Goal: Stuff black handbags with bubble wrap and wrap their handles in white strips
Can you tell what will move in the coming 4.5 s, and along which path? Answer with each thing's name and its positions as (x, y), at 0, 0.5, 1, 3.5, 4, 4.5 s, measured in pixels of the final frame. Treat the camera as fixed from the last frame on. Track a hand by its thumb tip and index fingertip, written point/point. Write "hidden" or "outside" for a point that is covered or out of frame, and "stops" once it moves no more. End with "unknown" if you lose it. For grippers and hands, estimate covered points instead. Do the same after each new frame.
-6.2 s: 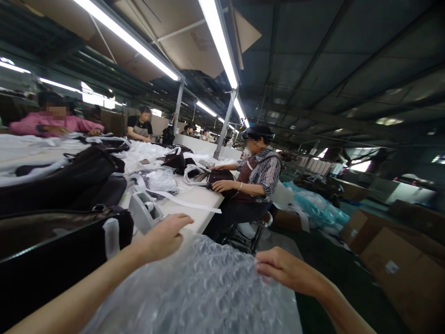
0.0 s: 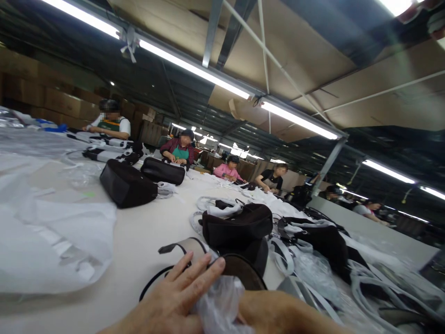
black zippered handbag: (212, 288) (223, 323) outside (200, 324) outside outside
bubble wrap sheet: (221, 306) (255, 331) (252, 333) (201, 319) (206, 315) hidden
left hand: (196, 310)/(202, 314) (195, 332)/(213, 296) (200, 292)/(224, 285) (194, 289)/(200, 279) (102, 333)/(137, 304) (186, 248)/(214, 257)

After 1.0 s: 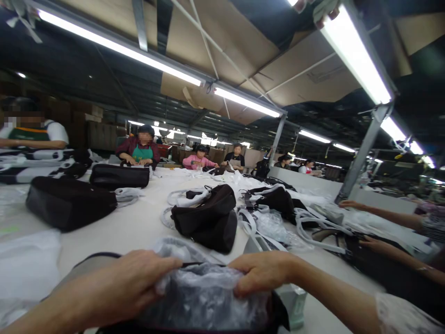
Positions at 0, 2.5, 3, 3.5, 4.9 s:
black zippered handbag: (188, 306) (162, 306) (114, 327) (128, 317) outside
bubble wrap sheet: (207, 295) (169, 305) (166, 300) hidden hidden
left hand: (156, 283)/(183, 267) (148, 283)/(154, 272) outside/(62, 327) (105, 250)/(149, 247) (76, 284)/(102, 286)
right hand: (239, 304)/(233, 303) (179, 279)/(174, 281) (181, 306)/(175, 272) unknown

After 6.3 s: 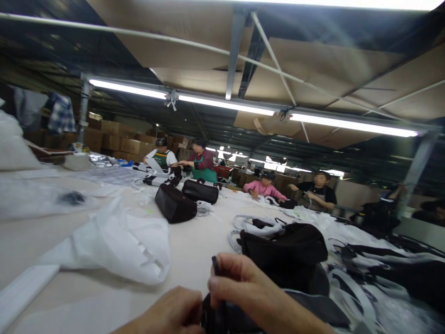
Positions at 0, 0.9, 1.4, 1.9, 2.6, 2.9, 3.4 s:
black zippered handbag: (254, 317) (284, 329) (280, 323) outside outside outside outside
right hand: (211, 299)/(214, 298) (270, 260)/(256, 239) (373, 286)/(368, 281) (359, 297)/(362, 294) outside outside outside/(357, 306)

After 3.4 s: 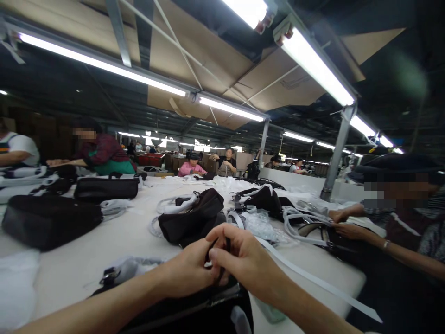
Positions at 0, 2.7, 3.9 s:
black zippered handbag: (184, 306) (146, 275) (147, 269)
left hand: (218, 275)/(226, 272) (182, 300)/(182, 303) (184, 286)/(181, 301)
right hand: (209, 258)/(205, 244) (226, 275)/(224, 271) unknown

